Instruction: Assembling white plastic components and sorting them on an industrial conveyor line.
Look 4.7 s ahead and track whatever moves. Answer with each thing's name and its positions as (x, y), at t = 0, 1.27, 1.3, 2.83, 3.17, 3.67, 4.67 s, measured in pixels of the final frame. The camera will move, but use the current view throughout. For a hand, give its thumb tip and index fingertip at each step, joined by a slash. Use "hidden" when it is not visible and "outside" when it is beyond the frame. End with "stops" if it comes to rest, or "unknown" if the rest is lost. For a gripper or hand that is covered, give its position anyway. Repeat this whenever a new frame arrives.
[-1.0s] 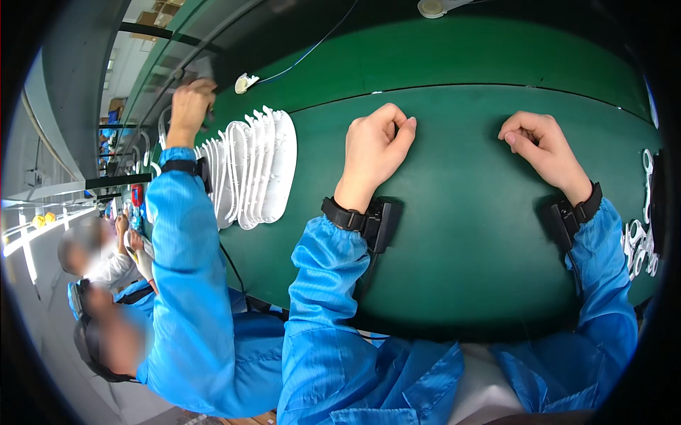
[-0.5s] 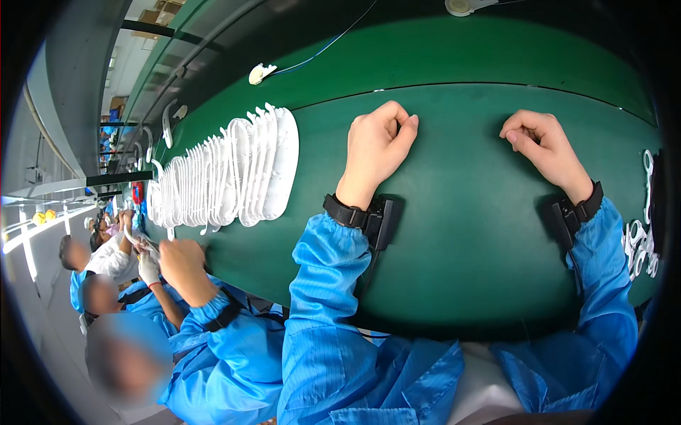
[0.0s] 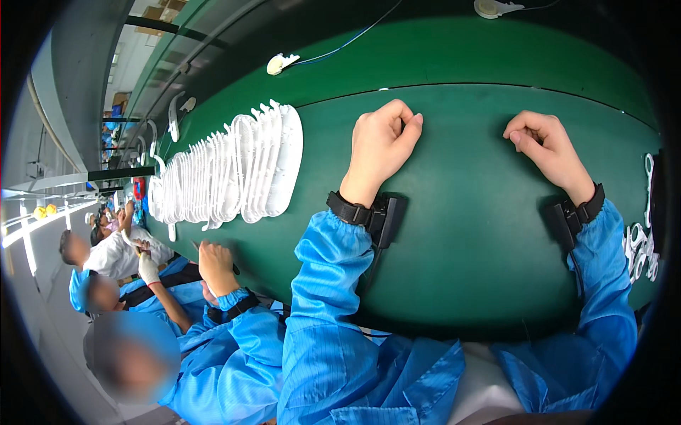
left hand: (416, 119)/(404, 130) (425, 118)/(414, 130) (426, 120)/(415, 132) (344, 217)/(350, 201) (288, 183)/(298, 163) (250, 235)/(261, 210) (301, 134)/(318, 135)
right hand: (510, 133)/(510, 139) (521, 135)/(520, 141) (522, 136)/(520, 142) (493, 118)/(492, 123) (482, 136)/(481, 142) (452, 142)/(450, 148) unknown

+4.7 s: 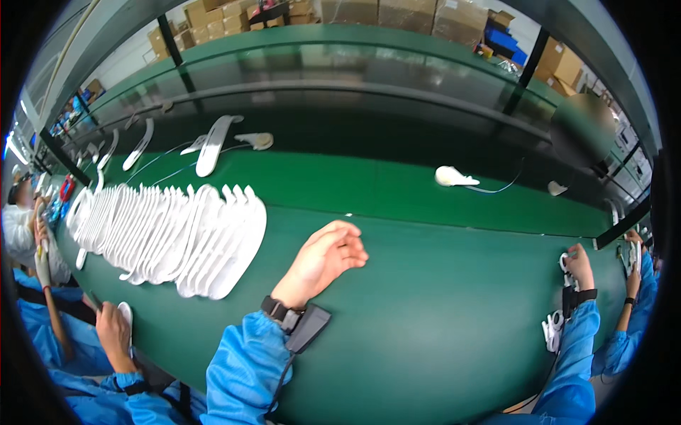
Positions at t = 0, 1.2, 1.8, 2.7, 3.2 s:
white plastic ring piece with a tail: (565, 267) (467, 274) (471, 261) (482, 257) (424, 275)
long curved white plastic shell with grille: (213, 145) (247, 142) (278, 110) (349, 293) (356, 295)
left hand: (342, 227)/(356, 232) (240, 171)/(231, 153) (229, 117)/(216, 103) (380, 272)/(368, 261) (349, 265)/(344, 244)
right hand: (567, 260)/(570, 251) (468, 269)/(474, 267) (473, 253)/(472, 262) (489, 251)/(489, 256) (430, 255)/(426, 264)

